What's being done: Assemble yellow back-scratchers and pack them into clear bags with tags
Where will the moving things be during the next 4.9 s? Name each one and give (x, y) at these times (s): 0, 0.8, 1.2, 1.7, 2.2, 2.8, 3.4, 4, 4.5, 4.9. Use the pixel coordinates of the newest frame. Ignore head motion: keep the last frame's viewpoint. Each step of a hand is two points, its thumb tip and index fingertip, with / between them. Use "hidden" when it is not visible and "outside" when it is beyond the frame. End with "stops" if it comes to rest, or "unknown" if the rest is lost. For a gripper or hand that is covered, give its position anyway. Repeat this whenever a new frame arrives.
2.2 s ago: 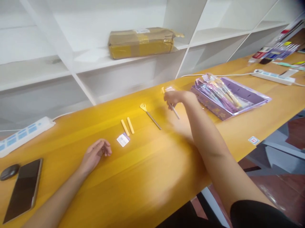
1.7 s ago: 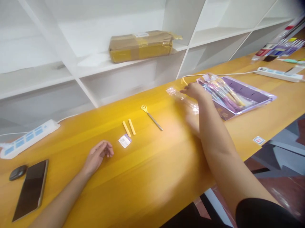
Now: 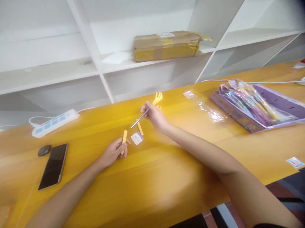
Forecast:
back-scratcher with yellow claw and telescopic metal shaft: (144, 114) (142, 118) (142, 119) (142, 120) (142, 121) (142, 121) (141, 122) (141, 123) (141, 125) (140, 127)
yellow handle sleeve: (124, 141) (124, 145) (125, 148) stops
left hand: (126, 143)/(129, 145) (127, 144)/(126, 152) (128, 147)/(126, 155) stops
right hand: (145, 100)/(144, 111) (142, 104)/(137, 117) (140, 106)/(137, 120) (141, 106)/(137, 120) (140, 108)/(136, 122) (140, 109)/(135, 123) (139, 110)/(135, 124) (140, 112)/(134, 126) (139, 114)/(135, 128) (139, 118)/(134, 131)

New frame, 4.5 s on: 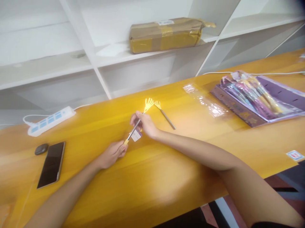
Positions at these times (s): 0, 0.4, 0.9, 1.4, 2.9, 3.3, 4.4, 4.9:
back-scratcher with yellow claw and telescopic metal shaft: (139, 121) (138, 123) (136, 128) (134, 131) (131, 129) (131, 129) (211, 103) (211, 108)
left hand: (126, 145)/(123, 153) (126, 145)/(123, 153) (127, 145)/(123, 153) (127, 145)/(124, 153) (125, 140)/(127, 146) (127, 139)/(120, 147) (131, 149)/(122, 156) (129, 150)/(120, 156)
right hand: (136, 110)/(132, 125) (136, 114)/(131, 127) (134, 118)/(129, 132) (131, 121)/(127, 134) (129, 121)/(124, 131) (138, 107)/(124, 120) unknown

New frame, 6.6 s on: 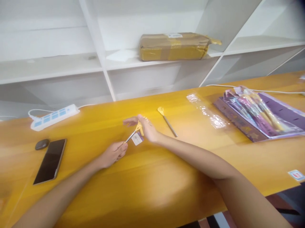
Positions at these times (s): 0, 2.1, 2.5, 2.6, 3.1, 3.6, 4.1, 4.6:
back-scratcher with yellow claw and telescopic metal shaft: (132, 135) (229, 114) (216, 110) (195, 111) (137, 143) (136, 142) (138, 135) (177, 116)
left hand: (126, 144)/(120, 153) (133, 156)/(123, 162) (133, 155)/(124, 163) (133, 153)/(124, 162) (132, 151)/(124, 161) (132, 150)/(125, 159) (131, 146)/(123, 156) (133, 150)/(124, 160)

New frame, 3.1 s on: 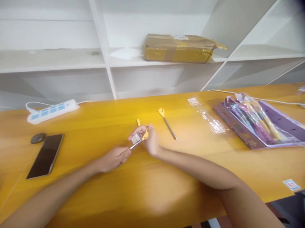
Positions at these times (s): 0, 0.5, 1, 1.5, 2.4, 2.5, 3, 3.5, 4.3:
back-scratcher with yellow claw and telescopic metal shaft: (136, 144) (135, 142) (138, 135) (178, 119) (212, 120) (211, 120) (210, 120) (137, 145) (137, 144)
left hand: (130, 151)/(122, 161) (130, 150)/(122, 159) (129, 146)/(121, 155) (132, 151)/(122, 159) (133, 157)/(122, 165) (133, 157)/(122, 165) (133, 157)/(122, 165) (130, 152)/(121, 162) (132, 153)/(123, 161)
right hand: (148, 122)/(132, 136) (146, 121)/(136, 135) (150, 111)/(139, 126) (228, 74)/(214, 84) outside/(301, 61) outside/(304, 63) (276, 81)/outside (152, 119)/(132, 119) (149, 126)/(131, 133)

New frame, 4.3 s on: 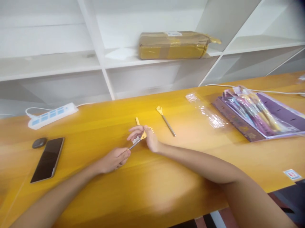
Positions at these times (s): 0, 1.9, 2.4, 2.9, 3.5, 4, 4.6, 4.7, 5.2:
back-scratcher with yellow claw and telescopic metal shaft: (136, 143) (132, 135) (131, 137) (128, 137) (130, 139) (124, 128) (126, 129) (129, 136) (132, 132)
clear plastic bag: (205, 111) (204, 105) (203, 104) (179, 111) (114, 129) (118, 131) (104, 124) stops
left hand: (131, 152)/(123, 161) (126, 145)/(121, 154) (126, 146)/(123, 154) (124, 144)/(126, 151) (122, 156)/(133, 150) (126, 148)/(127, 151) (111, 132)/(112, 134) stops
right hand: (147, 124)/(130, 132) (209, 111)/(215, 110) (209, 112)/(212, 111) unknown

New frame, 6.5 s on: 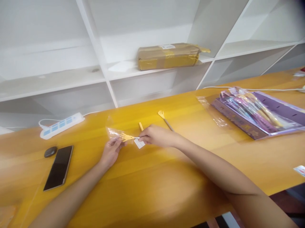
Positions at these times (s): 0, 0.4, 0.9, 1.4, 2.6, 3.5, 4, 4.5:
back-scratcher with yellow claw and telescopic metal shaft: (137, 137) (130, 142) (125, 140) (111, 143) (108, 135) (106, 135) (107, 137) (110, 139)
yellow handle sleeve: hidden hidden (139, 143) (126, 142) (121, 141) (122, 143) (122, 142) (126, 146)
clear plastic bag: (113, 132) (114, 135) (108, 134) (102, 141) (110, 135) (104, 134) stops
left hand: (121, 139)/(122, 140) (122, 141)/(126, 144) (116, 137)/(118, 141) (125, 143)/(124, 149) (124, 141)/(123, 148) (132, 149)/(129, 145) (131, 146)/(128, 143) (134, 151)/(132, 153)
right hand: (141, 139)/(148, 144) (132, 146)/(130, 127) (145, 148)/(150, 151) (133, 146)/(140, 149) (137, 146)/(131, 141) (131, 144)/(132, 144) (129, 144)/(130, 136) (130, 146)/(134, 149)

